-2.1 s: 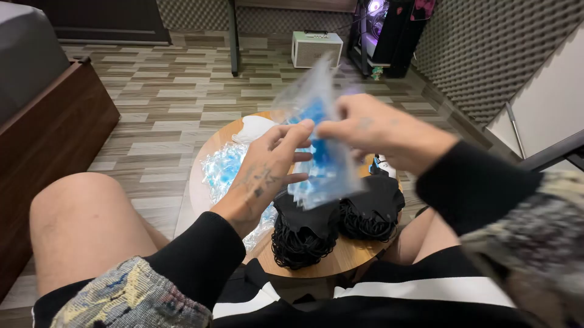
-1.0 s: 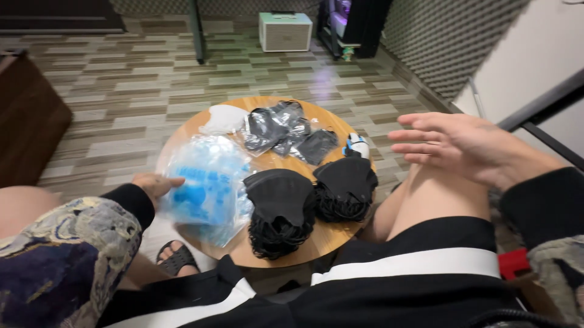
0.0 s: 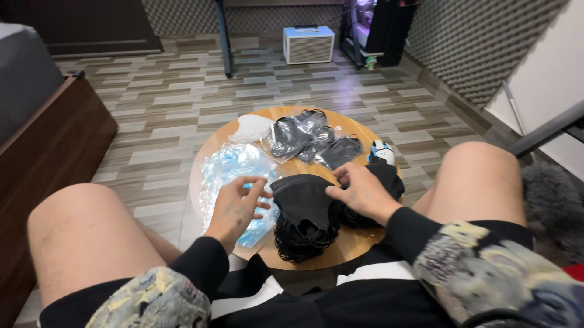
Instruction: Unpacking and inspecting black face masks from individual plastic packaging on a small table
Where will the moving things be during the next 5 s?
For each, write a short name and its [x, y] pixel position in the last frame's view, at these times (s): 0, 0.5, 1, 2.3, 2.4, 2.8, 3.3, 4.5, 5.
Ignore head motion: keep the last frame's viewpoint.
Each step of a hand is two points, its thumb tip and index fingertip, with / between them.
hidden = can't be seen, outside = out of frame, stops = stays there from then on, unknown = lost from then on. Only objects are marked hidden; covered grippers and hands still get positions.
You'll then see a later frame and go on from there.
bunch of black face masks: [303, 199] [303, 199] [307, 197] [257, 187] [259, 186] [260, 186] [254, 180] [260, 181] [270, 180]
black face mask: hidden hidden hidden [308, 199] [308, 199] [308, 199] [310, 193] [286, 185] hidden
left hand: [265, 181]/[266, 182] [257, 199]/[263, 198] [259, 197]/[262, 195] [251, 171]/[252, 179] [254, 170]/[256, 180] [259, 180]/[258, 185] [251, 173]/[247, 172] [258, 152]/[269, 177] [244, 153]/[259, 150]
right hand: [327, 191]/[335, 176] [323, 200]/[334, 180] [333, 184]/[339, 183] [322, 194]/[328, 178] [318, 199]/[325, 178] [326, 190]/[331, 181] [331, 178]/[333, 174] [284, 158]/[287, 164] [289, 158]/[288, 167]

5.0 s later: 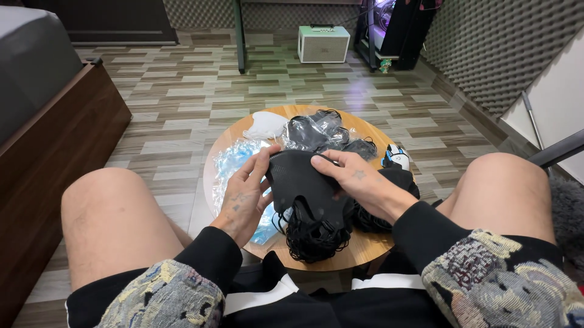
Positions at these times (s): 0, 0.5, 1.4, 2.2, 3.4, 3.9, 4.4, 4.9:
bunch of black face masks: [301, 180] [295, 183] [277, 180] [291, 177] stops
left hand: [268, 150]/[280, 148] [284, 159]/[285, 170] [264, 164]/[264, 178] [284, 154]/[283, 170] [276, 162]/[282, 173] stops
right hand: [310, 158]/[308, 167] [317, 152]/[320, 170] [357, 171]/[354, 169] [336, 138]/[345, 148] [387, 163]/[396, 144] stops

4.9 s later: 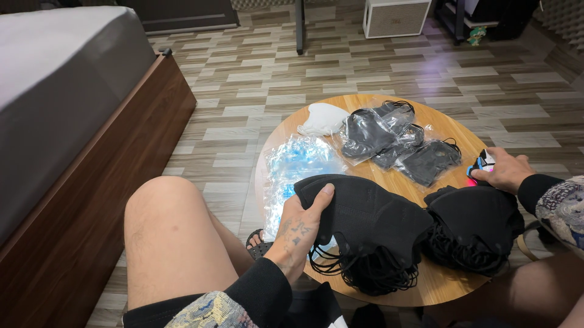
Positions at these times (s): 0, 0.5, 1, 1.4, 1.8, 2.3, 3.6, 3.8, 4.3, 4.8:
bunch of black face masks: [345, 204] [346, 203] [345, 204] [343, 205] [341, 201] [329, 206] [343, 217] [349, 216] [363, 225] [375, 226]
black face mask: [397, 230] [397, 230] [397, 230] [397, 230] [397, 230] [397, 230] [451, 275] [397, 262] [384, 258] hidden
white and blue computer mouse: [483, 165] [484, 165] [483, 165] [483, 166] [495, 173] stops
left hand: [329, 185]/[339, 192] [329, 184]/[338, 192] [327, 184]/[335, 195] [325, 184]/[335, 196] [321, 183]/[333, 192] [317, 183]/[317, 201] [330, 196]/[327, 206] [343, 190]/[346, 207] [353, 196]/[363, 215] [334, 192]/[344, 175]
right hand: [471, 172]/[487, 150] [472, 171]/[490, 150] [472, 172]/[490, 149] [472, 174]/[490, 149] [454, 138]/[464, 129] [397, 223]/[404, 201] [467, 208]/[456, 201] [402, 201]/[399, 195] [380, 192]/[379, 184] [401, 192]/[383, 188]

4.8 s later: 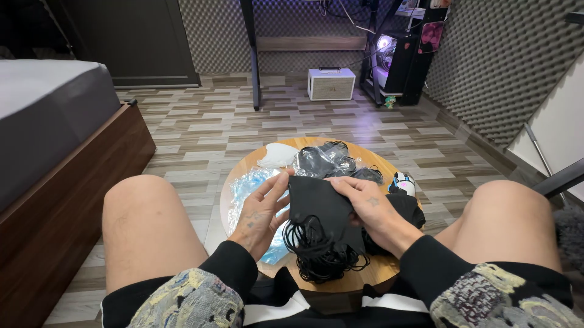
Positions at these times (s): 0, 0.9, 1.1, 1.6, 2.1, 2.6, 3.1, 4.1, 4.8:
bunch of black face masks: [318, 204] [290, 197] [289, 197] [288, 193] [298, 199] [310, 203] [316, 204] [302, 204] [302, 204]
black face mask: hidden [334, 225] [336, 224] [366, 211] [314, 199] [317, 205] hidden hidden hidden
left hand: [288, 174]/[295, 171] [285, 187]/[288, 199] [283, 187]/[287, 198] [281, 183]/[283, 193] [296, 180]/[310, 198] [295, 176]/[303, 196] [286, 175]/[290, 173] [297, 194]/[296, 202] [297, 194]/[295, 200]
right hand: [332, 180]/[322, 182] [343, 224]/[350, 204] [349, 220]/[357, 204] [372, 188]/[375, 188] [322, 183]/[329, 173] [315, 183]/[315, 185] [330, 184]/[323, 190] [333, 218]/[341, 203] [352, 206]/[354, 199]

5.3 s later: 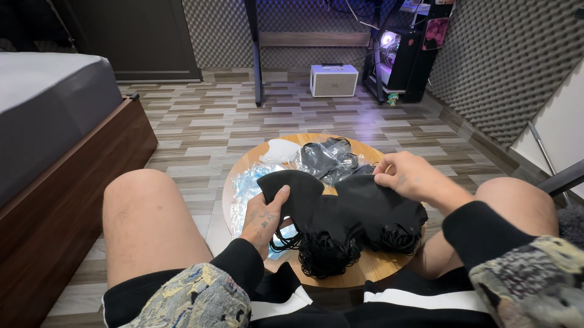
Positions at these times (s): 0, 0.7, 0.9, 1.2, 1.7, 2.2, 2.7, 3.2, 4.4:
bunch of black face masks: [294, 192] [313, 200] [317, 203] [317, 203] [320, 207] [319, 210] [300, 201] [301, 201] [310, 201]
black face mask: [370, 200] [324, 201] [324, 204] hidden hidden hidden hidden hidden hidden
black face mask: hidden hidden hidden hidden hidden hidden [332, 220] [337, 221] [319, 203]
left hand: [291, 184]/[289, 191] [299, 171]/[316, 195] [310, 180]/[315, 196] [308, 179]/[313, 191] [293, 171]/[301, 177] [319, 191]/[318, 203] [298, 187]/[292, 195] [297, 187]/[293, 195] [307, 177]/[313, 189]
right hand: [376, 179]/[377, 178] [331, 186]/[331, 176] [328, 184]/[330, 179] [326, 181]/[321, 175] [330, 186]/[319, 185] [325, 184]/[317, 182] [338, 218]/[346, 202] [345, 215]/[353, 208] [327, 186]/[330, 175]

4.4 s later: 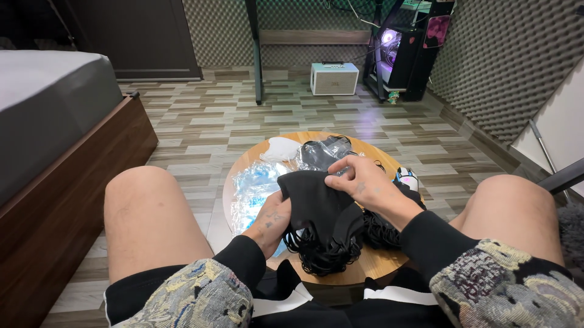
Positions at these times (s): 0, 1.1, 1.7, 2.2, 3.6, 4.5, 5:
bunch of black face masks: [310, 199] [320, 200] [323, 207] [299, 197] [300, 190] [316, 199] [321, 200]
black face mask: hidden hidden hidden [334, 218] [327, 203] [324, 203] hidden
left hand: [307, 175]/[313, 187] [291, 167]/[297, 170] [320, 188]/[319, 200] [297, 185]/[291, 191] [301, 179]/[301, 187] [305, 176]/[309, 186] [292, 169]/[296, 170]
right hand: [327, 183]/[330, 173] [334, 176]/[326, 178] [330, 178]/[323, 184] [341, 223]/[349, 204] [348, 183]/[344, 186] [325, 178]/[322, 175] [335, 175]/[326, 182]

